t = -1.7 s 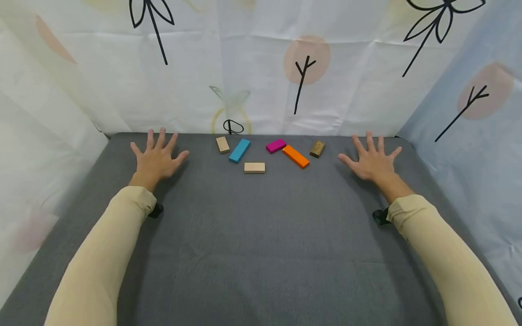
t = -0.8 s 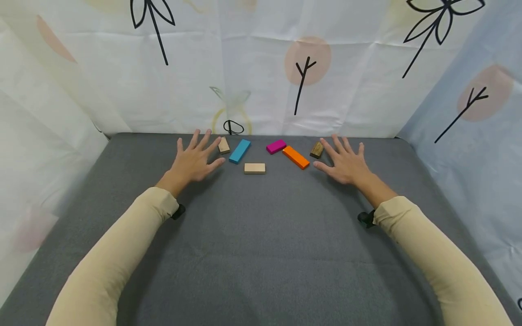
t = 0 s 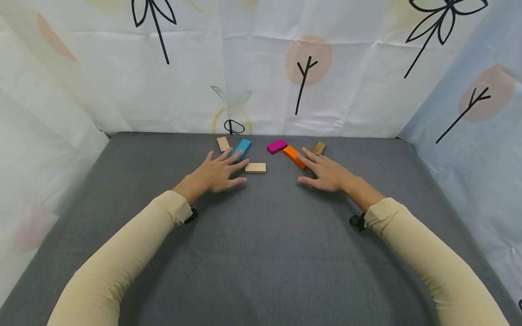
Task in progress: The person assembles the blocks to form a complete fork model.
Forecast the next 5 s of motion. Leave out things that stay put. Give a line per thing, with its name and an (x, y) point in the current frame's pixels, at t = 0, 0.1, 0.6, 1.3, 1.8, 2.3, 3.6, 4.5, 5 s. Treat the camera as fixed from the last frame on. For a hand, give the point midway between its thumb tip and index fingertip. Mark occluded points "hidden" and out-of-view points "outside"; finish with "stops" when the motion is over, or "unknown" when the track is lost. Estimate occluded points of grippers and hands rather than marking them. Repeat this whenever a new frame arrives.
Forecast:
orange block: (296, 157) (296, 157) (296, 157) (298, 164) (296, 172) (292, 178) (276, 192) stops
right hand: (298, 167) (297, 168) (296, 170) (296, 179) (292, 186) (287, 193) (276, 194) stops

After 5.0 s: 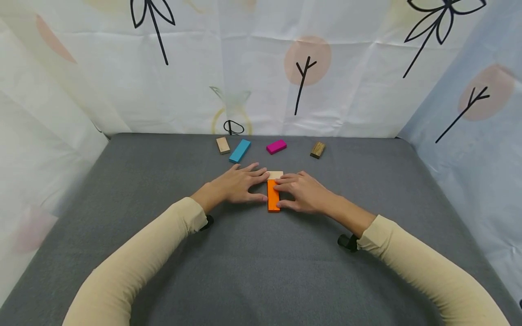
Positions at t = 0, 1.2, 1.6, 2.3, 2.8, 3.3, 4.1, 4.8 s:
right hand: (274, 197) (273, 203) stops

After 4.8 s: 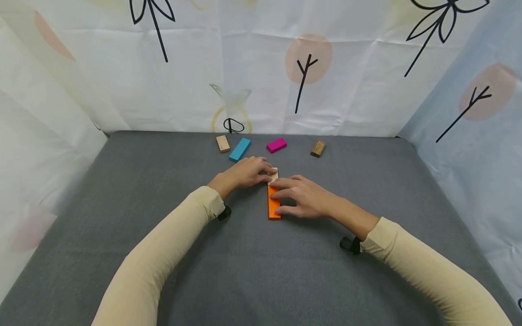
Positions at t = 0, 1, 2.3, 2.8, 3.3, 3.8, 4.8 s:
blue block: (240, 149) (241, 149) (264, 160) (270, 162) (273, 163) stops
left hand: (274, 176) (236, 154) (254, 159) (260, 160) (263, 162) unknown

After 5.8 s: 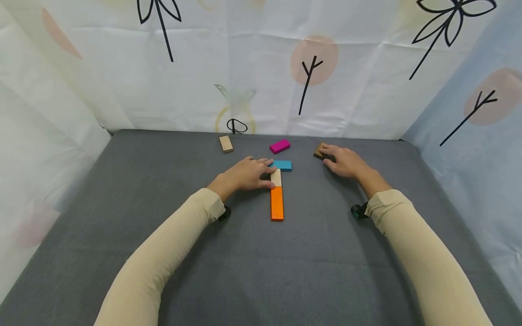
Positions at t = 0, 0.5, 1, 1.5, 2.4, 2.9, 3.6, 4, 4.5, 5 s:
golden-brown wooden block: (321, 151) (319, 151) (308, 151) (300, 152) hidden hidden (290, 154) (289, 153) (288, 154) hidden
right hand: (323, 155) (320, 156) (308, 157) (300, 159) unknown

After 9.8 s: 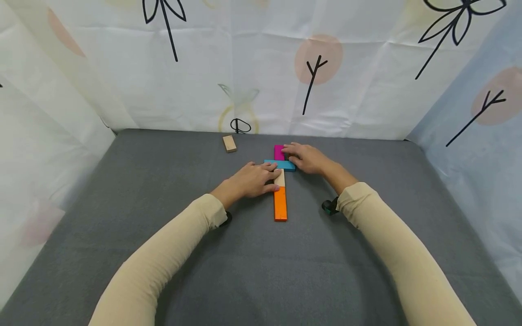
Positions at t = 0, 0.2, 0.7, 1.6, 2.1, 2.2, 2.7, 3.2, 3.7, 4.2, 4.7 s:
light wooden block: (229, 144) (229, 144) (229, 144) (229, 144) (229, 144) (229, 144) (229, 144) (230, 143) (232, 145) (237, 146) (248, 149)
right hand: (285, 155) (283, 155) (283, 155) (285, 171) (281, 190) unknown

